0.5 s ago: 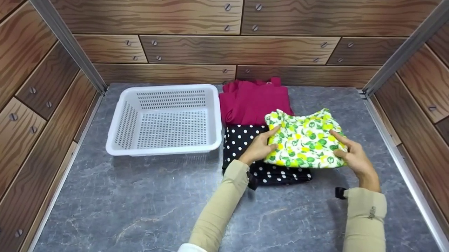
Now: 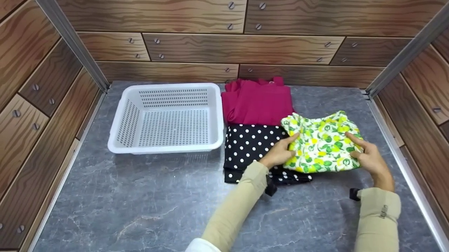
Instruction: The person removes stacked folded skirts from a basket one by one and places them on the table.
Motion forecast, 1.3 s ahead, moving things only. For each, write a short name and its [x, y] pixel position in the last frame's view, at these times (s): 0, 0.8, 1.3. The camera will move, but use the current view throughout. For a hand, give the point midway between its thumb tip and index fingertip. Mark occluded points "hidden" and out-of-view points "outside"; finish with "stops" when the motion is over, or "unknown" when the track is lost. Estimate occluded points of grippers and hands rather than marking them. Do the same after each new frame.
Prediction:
folded lemon-print skirt: [322, 143] [337, 145] hidden
left hand: [301, 145] [318, 159] unknown
right hand: [351, 145] [369, 147] unknown

